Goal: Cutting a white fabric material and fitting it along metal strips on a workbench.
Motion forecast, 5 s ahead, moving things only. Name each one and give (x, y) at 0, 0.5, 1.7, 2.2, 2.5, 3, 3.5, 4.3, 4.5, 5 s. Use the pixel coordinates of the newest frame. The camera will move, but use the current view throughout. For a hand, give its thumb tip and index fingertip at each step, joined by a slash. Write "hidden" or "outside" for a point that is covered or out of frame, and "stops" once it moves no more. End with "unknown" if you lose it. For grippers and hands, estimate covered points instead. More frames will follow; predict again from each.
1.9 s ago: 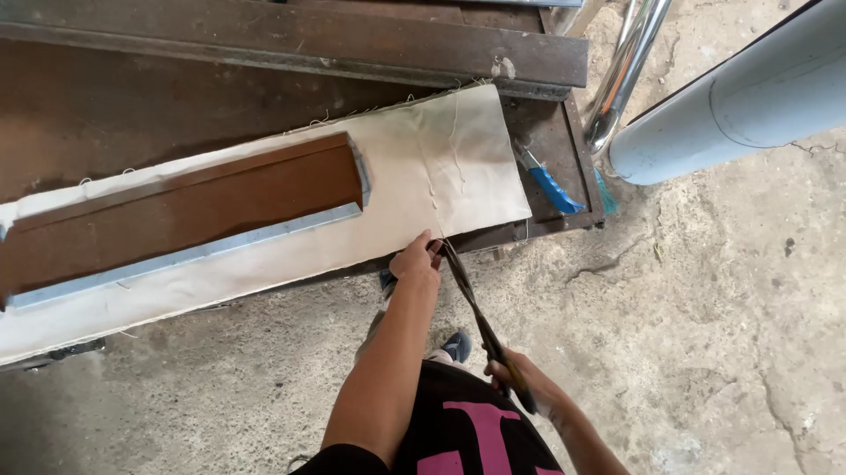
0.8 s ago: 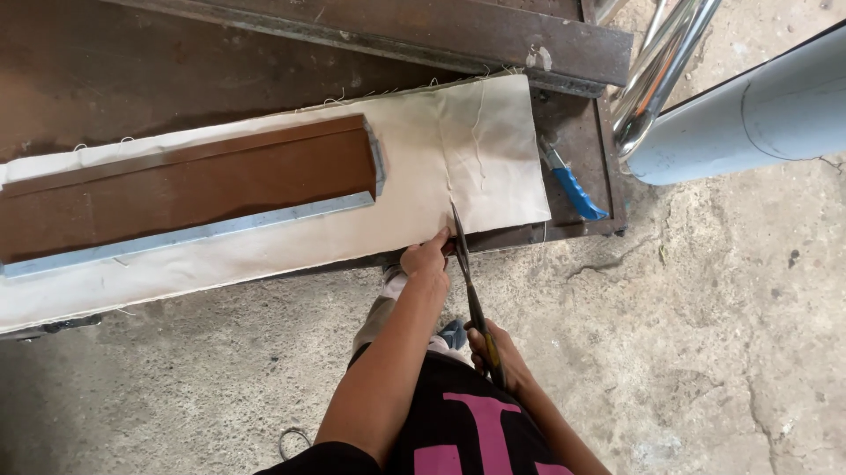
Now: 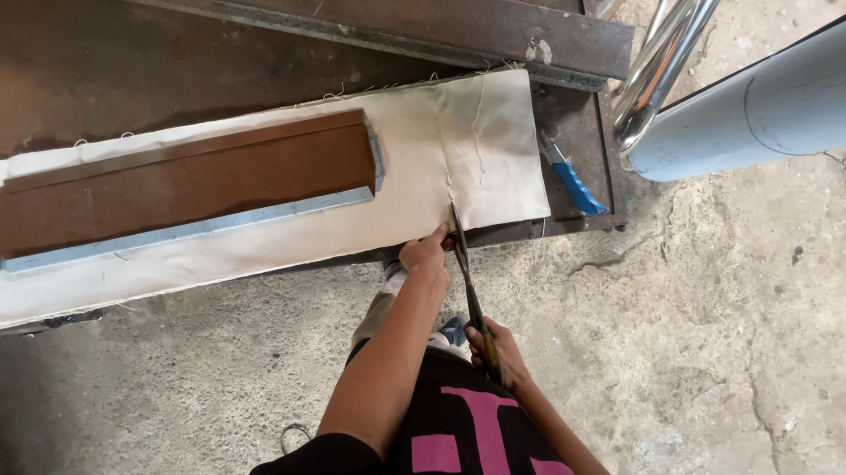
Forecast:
black-handled tin snips: (472, 297) (476, 301) (476, 301) (472, 296) (474, 296) (513, 296) (410, 45) stops
blue utility knife: (571, 181) (571, 181) (571, 181) (571, 181) (571, 181) (571, 181) (571, 181) (590, 211) (552, 211) (470, 175)
left hand: (440, 225)/(435, 237) (442, 225)/(433, 236) (443, 227)/(438, 235) (446, 223)/(431, 240) (448, 219)/(435, 236) (442, 261)/(444, 270) (434, 268)/(426, 269) (436, 270)/(421, 268) (434, 216)/(427, 183) (441, 192)/(439, 139)
right hand: (468, 328)/(467, 340) (483, 341)/(463, 328) (479, 332)/(464, 338) (474, 328)/(463, 332) (471, 328)/(466, 333) (513, 343)/(507, 333) (449, 76)/(442, 45) (585, 226)/(599, 205) (541, 213)/(543, 202) (470, 162)/(461, 171)

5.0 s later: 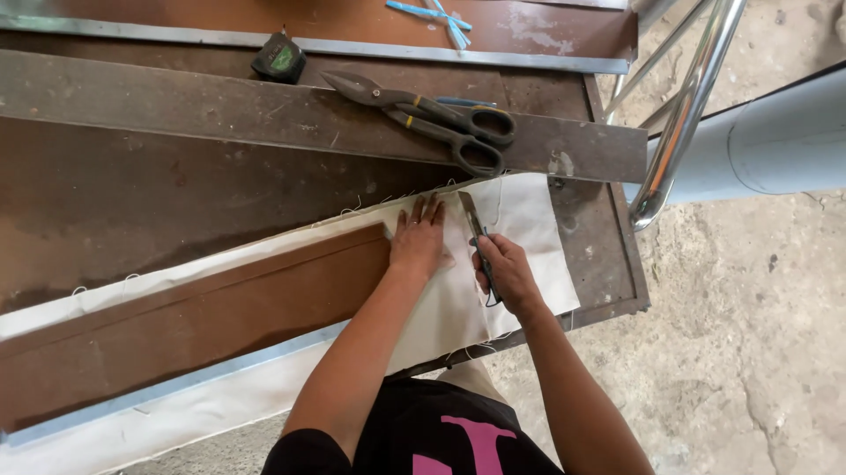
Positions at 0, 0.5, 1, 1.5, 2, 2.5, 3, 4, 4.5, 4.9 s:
blue utility knife: (481, 245) (467, 222) (458, 221) (451, 214) (464, 254) (474, 282) (454, 230) (467, 263) (492, 328) (494, 358)
left hand: (449, 260)/(442, 206) (451, 259)/(442, 205) (440, 211)/(456, 204) (457, 189)/(447, 190) (434, 212)/(458, 195) (437, 209)/(462, 192) (434, 212)/(459, 195) stops
right hand: (483, 237)/(473, 244) (464, 233)/(469, 222) (461, 241)/(457, 208) (463, 250)/(456, 216) (476, 289)/(470, 252) (483, 320)/(480, 281) (464, 260)/(460, 228) (476, 299)/(472, 261) (496, 350)/(486, 306) (508, 391)/(498, 355)

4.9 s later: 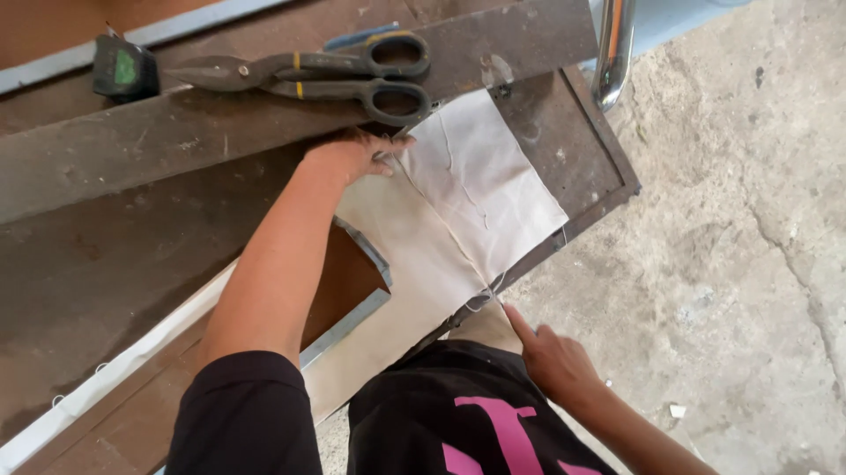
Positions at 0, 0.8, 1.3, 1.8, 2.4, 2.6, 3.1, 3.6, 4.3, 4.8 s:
blue utility knife: (502, 306) (398, 162) (403, 194) (464, 261) (528, 310) (539, 202) (535, 140) (620, 126) (520, 150) (475, 175)
white fabric offcut: hidden hidden hidden hidden hidden (459, 200) (488, 183) (574, 163) (580, 155) (580, 155)
creased white fabric offcut: hidden hidden hidden hidden hidden hidden hidden (480, 178) (479, 200) (469, 178)
left hand: (386, 174)/(408, 141) (416, 164)/(408, 131) (383, 177)/(404, 141) (381, 183)/(404, 140) (371, 180)/(405, 137) (382, 177)/(364, 163) (407, 181)/(382, 152) (414, 177)/(388, 152) (407, 175)/(388, 149) (399, 175)/(386, 151)
right hand: (525, 338)/(505, 305) (414, 194)/(401, 160) (433, 236)/(413, 197) (479, 287)/(458, 245) (529, 327)/(525, 286) (522, 217)/(546, 219) (527, 143)/(542, 146) (597, 133)/(616, 124) (506, 157)/(507, 150) (479, 190)/(482, 195)

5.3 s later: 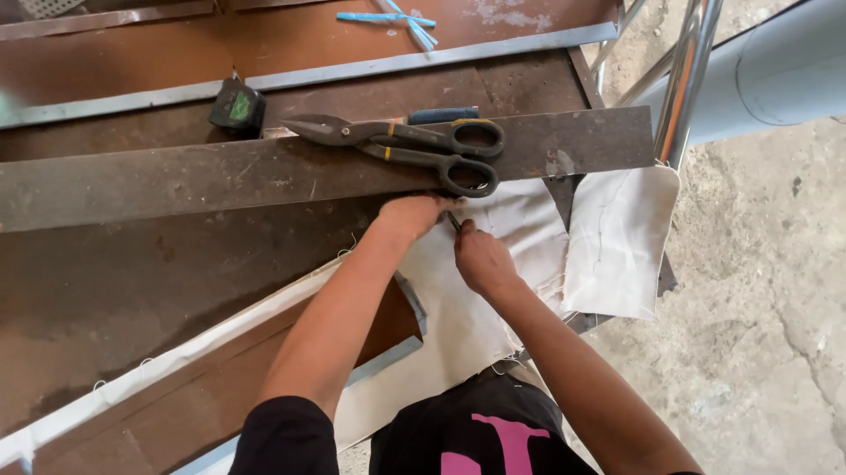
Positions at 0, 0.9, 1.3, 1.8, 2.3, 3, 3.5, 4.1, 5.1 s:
blue utility knife: (457, 226) (455, 230) (477, 270) (511, 329) (537, 372) (565, 208) (699, 257) (671, 254) (594, 139)
white fabric offcut: (617, 240) (617, 240) (617, 240) (617, 240) (617, 240) (617, 240) (617, 240) (615, 280) outside
creased white fabric offcut: (522, 237) (522, 237) (522, 237) (522, 237) (522, 237) (513, 249) (587, 194) (571, 204) outside
left hand: (438, 214)/(455, 205) (454, 198)/(452, 192) (437, 217)/(459, 195) (438, 218)/(457, 197) (442, 219)/(461, 198) (487, 262)/(450, 210) (484, 261)/(455, 207) (626, 250)/(565, 245) (299, 258)/(286, 249)
right hand: (462, 238)/(470, 237) (467, 248)/(472, 244) (489, 290)/(495, 292) (521, 346)/(527, 348) (544, 391)/(551, 396) (544, 217)/(563, 223) (695, 224)/(707, 248) (654, 237)/(658, 252) (571, 110)/(566, 104)

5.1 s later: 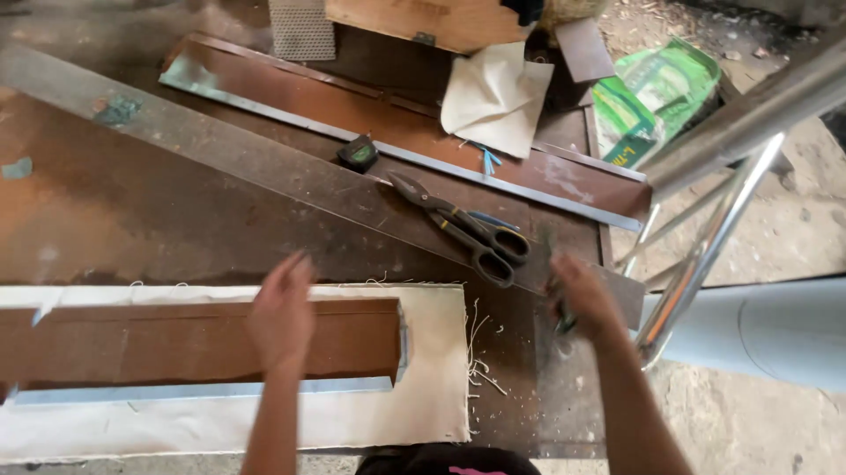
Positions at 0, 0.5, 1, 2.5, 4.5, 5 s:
blue utility knife: (555, 290) (448, 274) (211, 464) outside hidden hidden
right hand: (543, 259)/(548, 258) (446, 265)/(428, 258) outside/(199, 445) outside outside outside

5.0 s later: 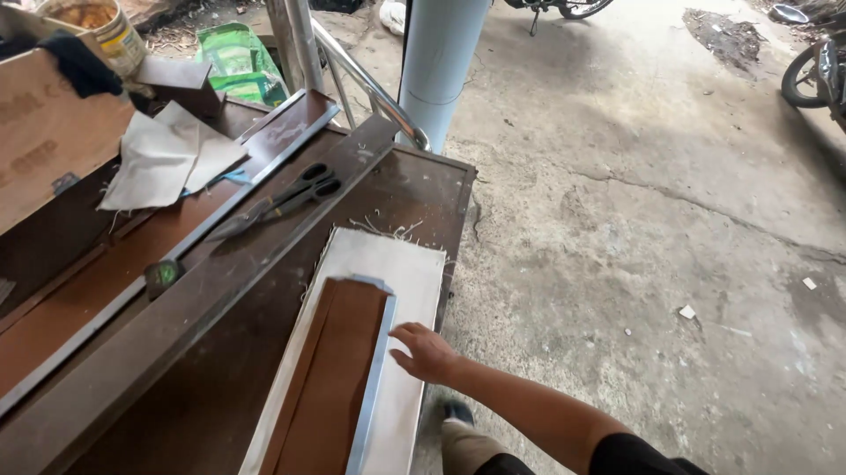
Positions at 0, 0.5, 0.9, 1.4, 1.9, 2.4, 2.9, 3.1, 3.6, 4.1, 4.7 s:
brown notched metal strip with pale blue edge: (330, 383) (330, 383) (330, 383) (330, 383) outside outside outside outside outside outside outside
right hand: (394, 354)/(389, 336) (348, 295)/(339, 273) (379, 260)/(362, 239) (282, 381)/(267, 374) (282, 397)/(279, 379) (312, 376)/(309, 365) (292, 385)/(290, 372) (279, 384)/(277, 371) (242, 399)/(241, 381) outside outside/(312, 472)

